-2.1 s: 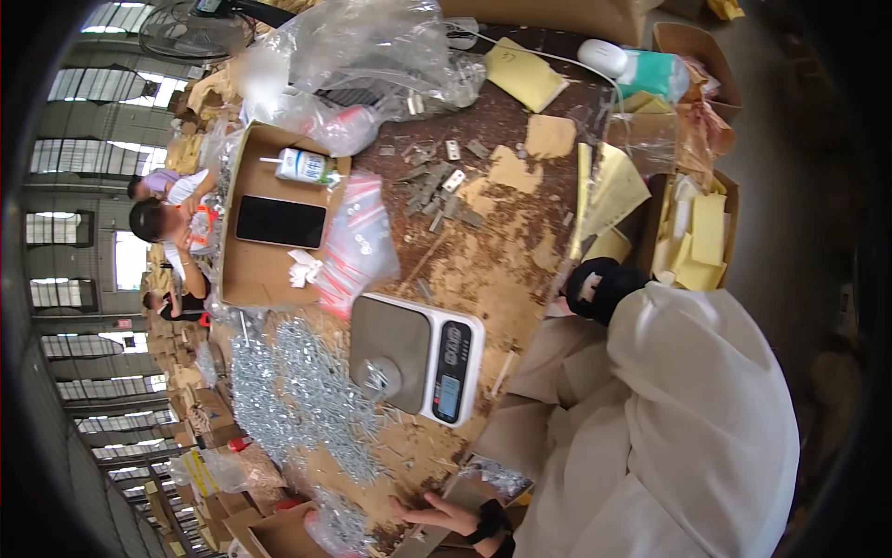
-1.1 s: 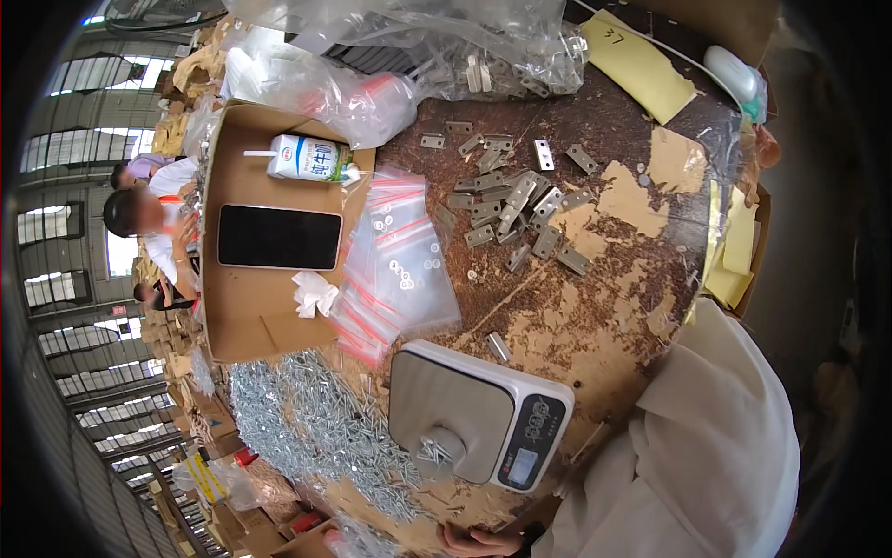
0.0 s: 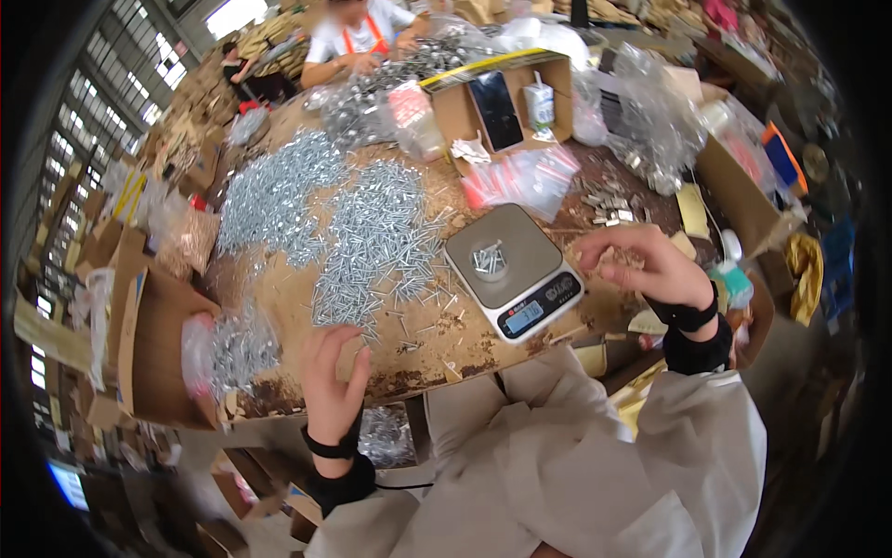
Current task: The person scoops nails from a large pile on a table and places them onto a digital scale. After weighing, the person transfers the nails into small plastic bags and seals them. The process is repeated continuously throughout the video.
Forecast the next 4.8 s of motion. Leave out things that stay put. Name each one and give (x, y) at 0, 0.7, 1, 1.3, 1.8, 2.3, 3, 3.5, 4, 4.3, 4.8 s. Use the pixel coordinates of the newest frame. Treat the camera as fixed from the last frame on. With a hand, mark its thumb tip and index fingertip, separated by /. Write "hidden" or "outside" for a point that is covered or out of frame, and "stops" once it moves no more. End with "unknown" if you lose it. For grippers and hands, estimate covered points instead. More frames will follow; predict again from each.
small clear zip bag: hidden hidden hidden (542, 196) (531, 179) (526, 225) (513, 306) (502, 310) (430, 268) (421, 255) (413, 254)
left hand: (366, 348)/(358, 331) (433, 248)/(438, 238) (433, 252)/(437, 242) (445, 246)/(446, 239) (463, 248)/(451, 218) (478, 258)/(485, 257) (500, 287)/(504, 295) (487, 294)/(501, 274) (459, 288)/(447, 246) (441, 257)/(410, 226) (435, 251)/(403, 233)
right hand: (606, 270)/(587, 251) (569, 257)/(564, 245) (601, 213)/(600, 206) (549, 206)/(556, 193) (550, 179)/(552, 179) (516, 235)/(503, 227) (507, 291)/(505, 278) (512, 304)/(517, 305) (526, 270)/(497, 215) (523, 270)/(487, 214) (511, 274)/(481, 209)

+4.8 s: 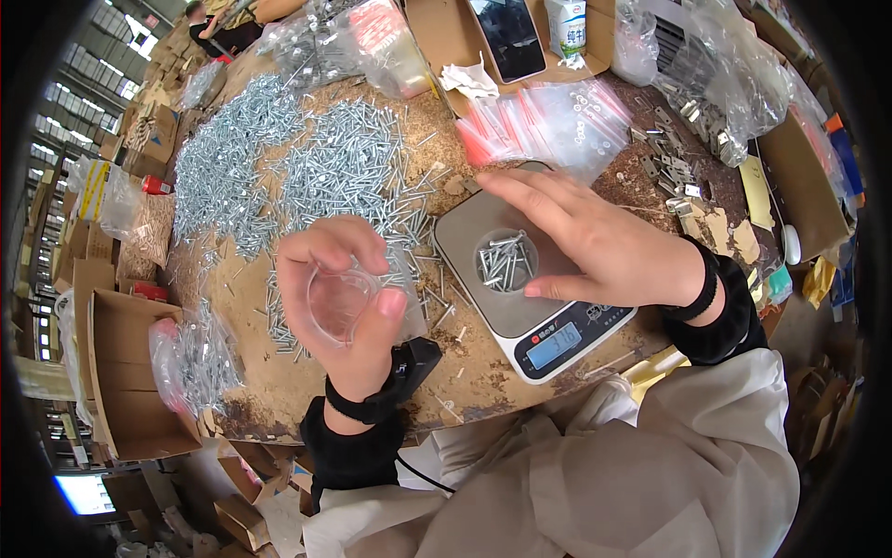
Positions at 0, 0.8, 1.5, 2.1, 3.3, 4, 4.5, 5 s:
small clear zip bag: (362, 299) (363, 285) (378, 294) (384, 287) (302, 266) (93, 267) (238, 224) (320, 257)
small metal hinge plates: hidden hidden (684, 200) (691, 231) (503, 258) stops
left hand: (402, 296)/(343, 253) (417, 265)/(362, 249) (425, 272)/(390, 257) (426, 265)/(394, 252) (324, 225)/(304, 216) (100, 202)/(78, 191) (271, 197)/(245, 172) (342, 246)/(318, 211)
right hand: (534, 284)/(486, 184) (691, 224)/(692, 176) (681, 233)/(684, 211) (684, 240)/(686, 226) (536, 247)/(524, 229) (473, 440)/(396, 351) (624, 316)/(612, 290) (600, 222)/(570, 189)

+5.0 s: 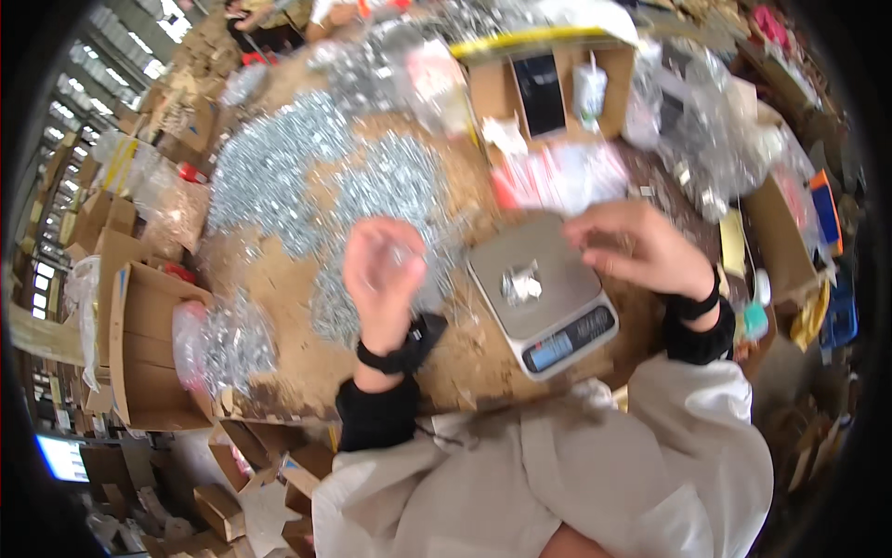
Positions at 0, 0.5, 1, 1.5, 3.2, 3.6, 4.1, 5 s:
small clear plastic cup: (521, 285) (521, 285) (521, 285) (521, 285) (582, 225) (558, 245) (535, 265) (535, 265)
small clear zip bag: (399, 265) (407, 286) (393, 299) (403, 311) (517, 292) (520, 305) (547, 326) (587, 347)
first batch of silver nails: (519, 287) (519, 287) (519, 287) (519, 287) (520, 291) (528, 308) (549, 323) (589, 349)
small metal hinge plates: (524, 285) (524, 285) (524, 285) (524, 285) hidden (533, 308) (553, 321) (604, 346)
left hand: (419, 259)/(398, 231) (436, 279)/(406, 251) (432, 284)/(399, 242) (448, 295)/(407, 259) (554, 292)/(548, 277) (527, 321)/(491, 202) (563, 331)/(580, 269) (554, 330)/(561, 328)
right hand: (592, 261)/(573, 237) (574, 218)/(563, 210) (578, 235)/(564, 220) (555, 311)/(518, 253) (584, 259)/(560, 196) (543, 315)/(528, 246) (569, 327)/(576, 316) (618, 331)/(623, 327)

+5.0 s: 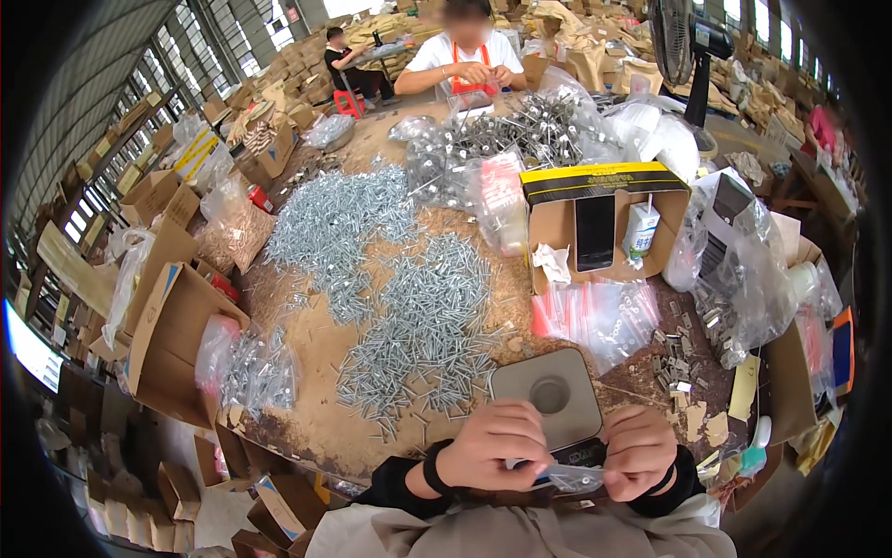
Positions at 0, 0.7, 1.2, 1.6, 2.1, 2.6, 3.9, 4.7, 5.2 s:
small clear plastic cup: (549, 395) (549, 395) (549, 395) (541, 396) (551, 413) (551, 412) (479, 369) (530, 404) (530, 404)
small clear zip bag: (571, 476) (509, 421) (280, 369) (270, 372) (270, 372) (270, 372) hidden hidden hidden
first batch of silver nails: (571, 478) (507, 424) (281, 375) (270, 376) (270, 376) (270, 376) hidden hidden hidden
small metal hinge plates: (584, 480) (508, 423) hidden hidden hidden hidden hidden hidden hidden
second batch of silver nails: hidden hidden hidden hidden hidden (452, 359) (476, 367) (531, 403) (531, 403)
left hand: (543, 460)/(549, 460) (489, 436)/(509, 415) (296, 341)/(277, 316) (418, 348)/(405, 318) (455, 366)/(436, 327) (455, 384)/(455, 356) (428, 342)/(422, 334) (455, 356)/(455, 352) (521, 399)/(522, 387)
right hand: (598, 472)/(603, 469) (599, 443)/(589, 434) (576, 414)/(567, 382) (560, 431)/(546, 384) (559, 434)/(562, 406) (560, 434)/(562, 405) (474, 397)/(466, 351) (664, 405)/(674, 380) (666, 406)/(675, 377)

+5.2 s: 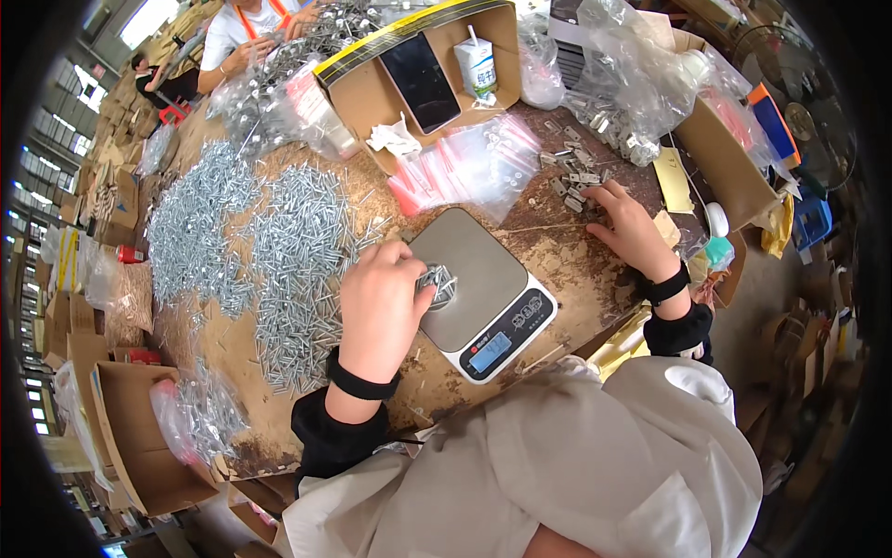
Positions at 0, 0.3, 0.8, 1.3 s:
right hand: (595, 228)/(588, 195) (597, 234)/(592, 203) (604, 237)/(604, 220) (605, 234)/(599, 219)

